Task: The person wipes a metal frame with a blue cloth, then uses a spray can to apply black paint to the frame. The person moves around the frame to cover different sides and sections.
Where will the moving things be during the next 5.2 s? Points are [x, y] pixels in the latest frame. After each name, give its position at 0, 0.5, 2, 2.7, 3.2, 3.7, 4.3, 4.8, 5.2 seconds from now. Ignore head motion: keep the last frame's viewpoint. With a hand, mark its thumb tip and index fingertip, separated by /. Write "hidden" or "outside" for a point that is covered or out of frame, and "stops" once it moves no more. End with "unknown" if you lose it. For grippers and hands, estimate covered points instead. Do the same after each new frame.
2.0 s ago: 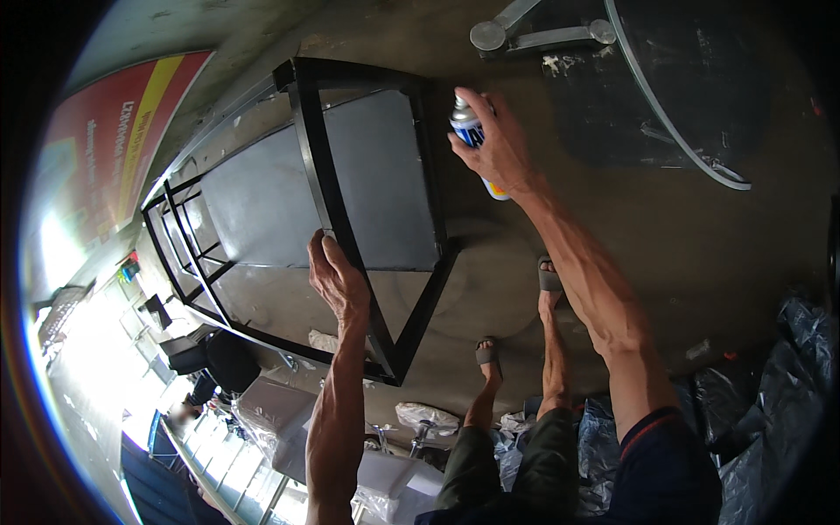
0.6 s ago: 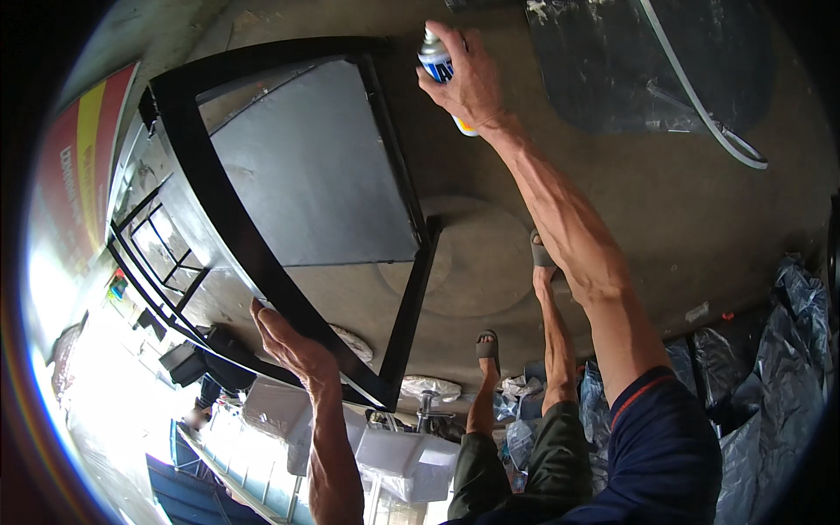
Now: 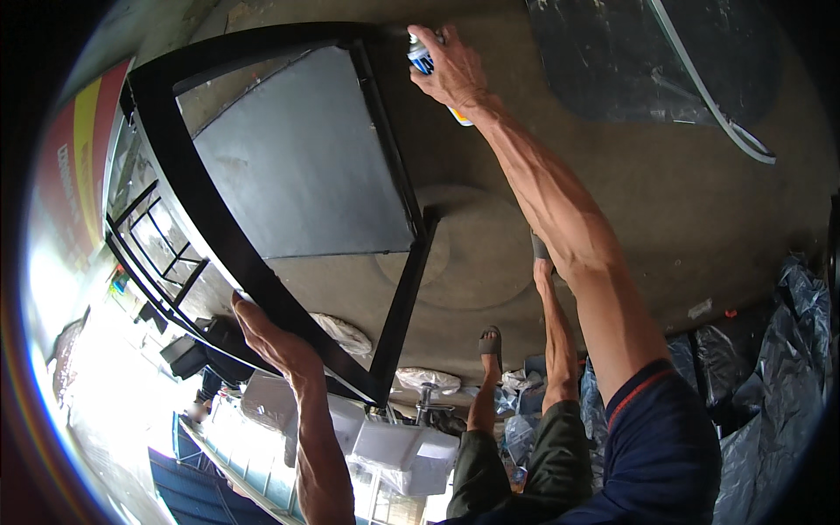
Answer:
spray paint can: [437, 79] [520, 274] [529, 436] [448, 443] [404, 433] [314, 407] [356, 417] [319, 413] [352, 441]
black metal frame with grey panel: [260, 186] [251, 202] [222, 173] stops
left hand: [240, 303]/[252, 280] [255, 277]/[258, 259] [162, 293]/[171, 272] [321, 416]/[320, 406] [269, 385]/[267, 375] [242, 370]/[239, 359] [238, 374]/[238, 364] [230, 363]/[232, 353] [233, 367]/[234, 357]
right hand: [415, 66]/[414, 27] [496, 254]/[513, 214] [531, 431]/[558, 417] [457, 436]/[482, 421] [412, 433]/[432, 421] [322, 400]/[338, 390] [352, 413]/[380, 415] [316, 404]/[339, 400] [345, 432]/[371, 445]

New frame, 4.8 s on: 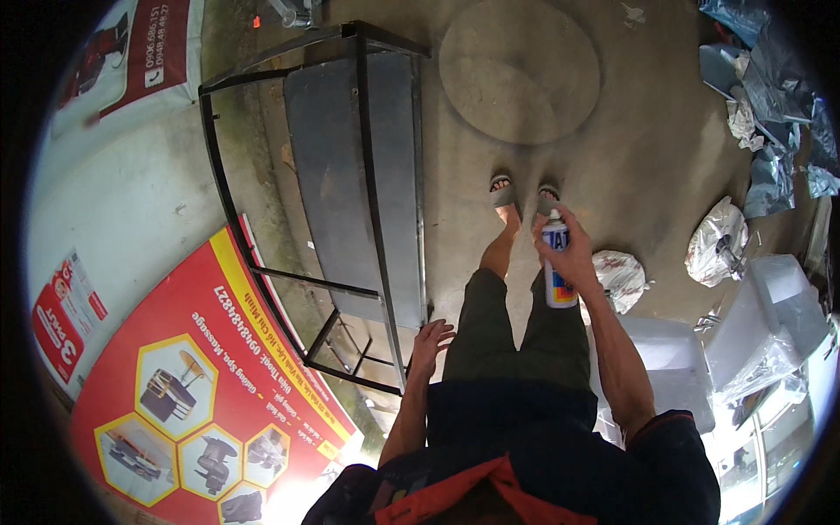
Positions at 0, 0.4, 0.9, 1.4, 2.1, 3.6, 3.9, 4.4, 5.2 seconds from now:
spray paint can: [559, 261] [532, 143] [428, 17] [432, 31] [479, 49] [525, 312] [517, 347] [497, 386] [442, 348]
left hand: [440, 322]/[445, 320] [447, 327]/[452, 325] [479, 325]/[484, 326] [487, 334]/[492, 338] [490, 337]/[496, 340] [410, 352]/[414, 353] [419, 361]/[422, 361] [425, 405]/[428, 403] [424, 421]/[426, 419]
right hand: [539, 246]/[552, 207] [510, 141]/[516, 88] [426, 36]/outside [433, 49]/[418, 18] [461, 51]/[451, 22] [522, 285]/[545, 260] [508, 336]/[528, 312] [489, 375]/[503, 356] [429, 342]/[441, 325]

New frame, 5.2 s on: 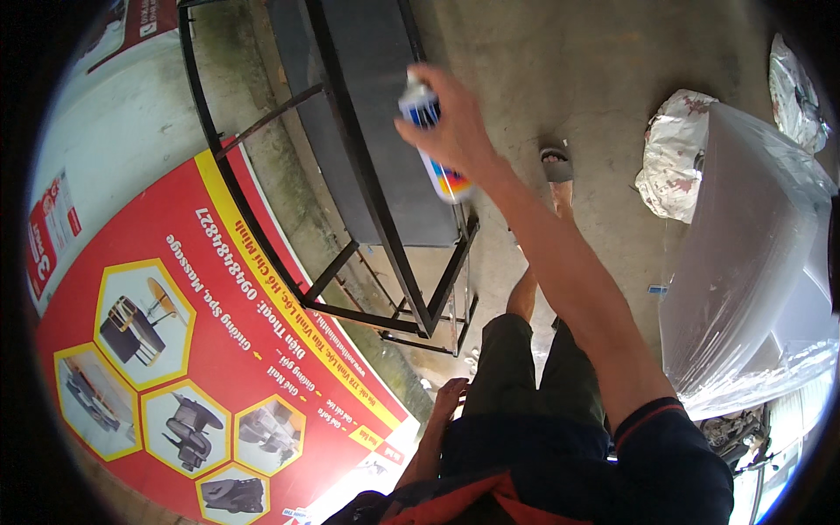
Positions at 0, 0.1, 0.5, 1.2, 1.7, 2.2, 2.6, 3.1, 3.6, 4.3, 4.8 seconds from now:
spray paint can: [433, 138] [447, 176] [432, 59] [508, 271] [552, 346] [580, 316] [550, 332] [474, 366] [457, 362] [476, 331] [486, 317]
left hand: [463, 380]/[467, 379] [466, 380]/[469, 380] [468, 378]/[472, 378] [459, 383]/[464, 382] [477, 384]/[477, 379] [556, 427]/[558, 411] [530, 406]/[535, 396] [448, 376]/[451, 373] [460, 393]/[464, 391] stops
right hand: [401, 121]/[414, 70] [420, 164]/[427, 114] [401, 14]/outside [490, 244]/[516, 206] [541, 329]/[562, 302] [571, 299]/[593, 272] [538, 317]/[561, 291] [465, 370]/[467, 355] [449, 371]/[446, 354] [466, 337]/[469, 323] [476, 325]/[479, 307]

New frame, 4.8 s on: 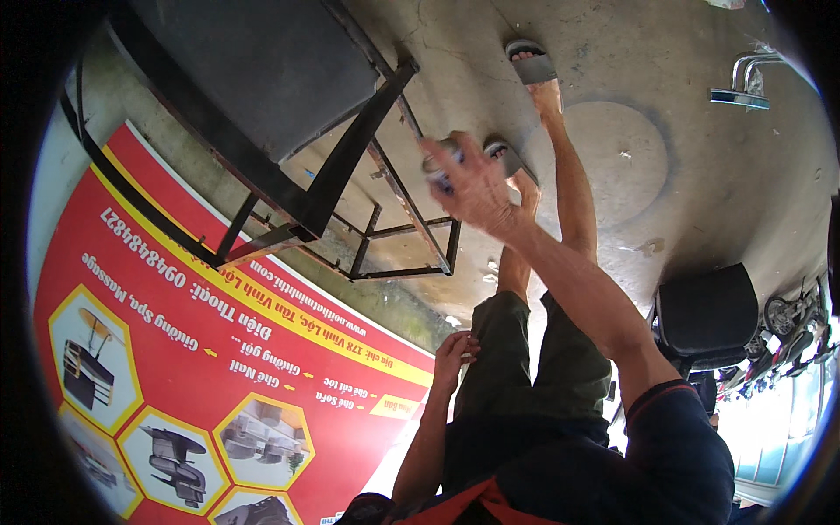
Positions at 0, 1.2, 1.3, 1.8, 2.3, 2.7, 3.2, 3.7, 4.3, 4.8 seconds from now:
spray paint can: [445, 165] [466, 126] [460, 139] [460, 176] [467, 184] [476, 194] [475, 205] [495, 272] [500, 237] [493, 268]
left hand: [464, 337]/[470, 333] [471, 336]/[476, 333] [472, 337]/[477, 333] [471, 341]/[476, 336] [477, 354]/[482, 349] [490, 355]/[494, 351] [489, 357]/[493, 353] [485, 358]/[488, 355] stops
right hand: [433, 190]/[417, 145] [447, 123]/[455, 80] [447, 142]/[448, 103] [450, 179]/[449, 144] [452, 178]/[450, 141] [467, 200]/[464, 168] [468, 212]/[469, 184] [487, 275]/[486, 250] [491, 231]/[500, 206] [483, 264]/[487, 239]

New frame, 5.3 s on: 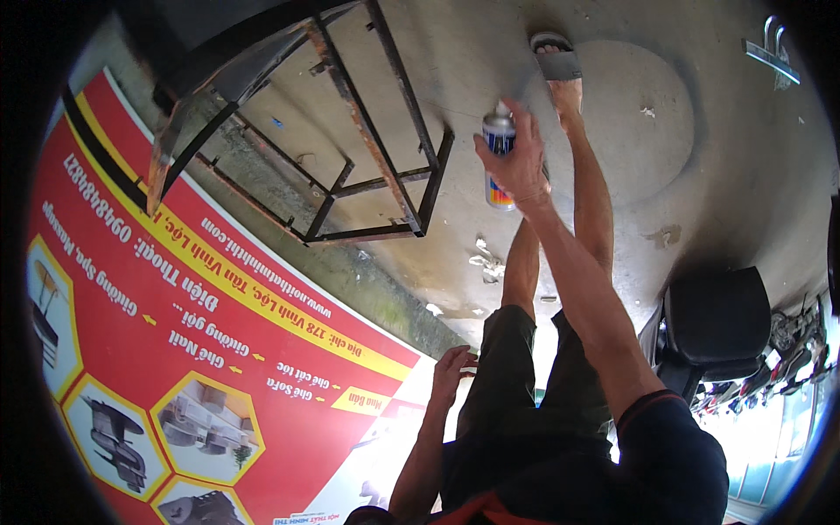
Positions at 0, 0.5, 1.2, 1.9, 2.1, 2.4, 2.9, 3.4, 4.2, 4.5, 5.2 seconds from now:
spray paint can: [500, 157] [431, 96] [431, 77] [441, 182] [395, 82] [415, 125] [446, 226] [474, 261] [474, 157] [490, 227] [502, 242]
left hand: [465, 353]/[468, 347] [476, 353]/[481, 347] [517, 361]/[520, 354] stops
right hand: [479, 138]/[506, 99] [389, 78]/[409, 3] [395, 74]/[415, 7] [428, 192]/[414, 149] [371, 92]/[364, 31] [393, 129]/[380, 78] [437, 234]/[427, 204] [467, 268]/[451, 243] [453, 152]/[459, 116] [479, 232]/[471, 204] [484, 237]/[487, 205]

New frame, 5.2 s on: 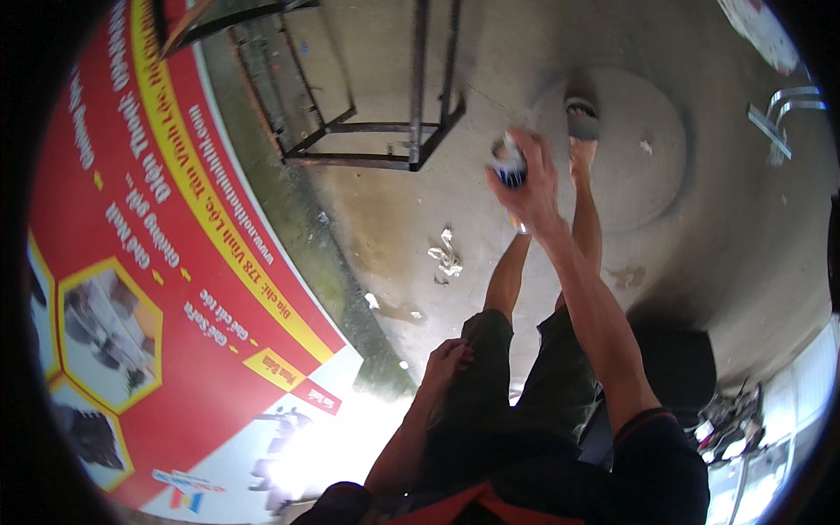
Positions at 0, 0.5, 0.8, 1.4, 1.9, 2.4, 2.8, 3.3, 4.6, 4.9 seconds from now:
spray paint can: [512, 175] [588, 262] [638, 192] [422, 292] [353, 338] [381, 353] [383, 351] [402, 303] [486, 56] [483, 45]
black metal frame with grey panel: [315, 33] [315, 33] [315, 33] [315, 33] [315, 33] outside outside outside outside outside
left hand: [463, 345]/[466, 341] [450, 347]/[457, 341] [422, 341]/[427, 333] [328, 274]/[336, 275] [301, 197]/[301, 183] [337, 165]/[343, 143] [351, 159]/[353, 146] [362, 174]/[361, 135] [303, 300]/[307, 293] [303, 299]/[308, 292]
right hand: [493, 169]/[512, 129] [562, 234]/[586, 180] [605, 159]/[638, 84] [409, 257]/[468, 232] [351, 321]/[391, 312] [385, 337]/[422, 334] [388, 338]/[424, 335] [395, 281]/[432, 291] [464, 24]/outside [457, 26]/outside

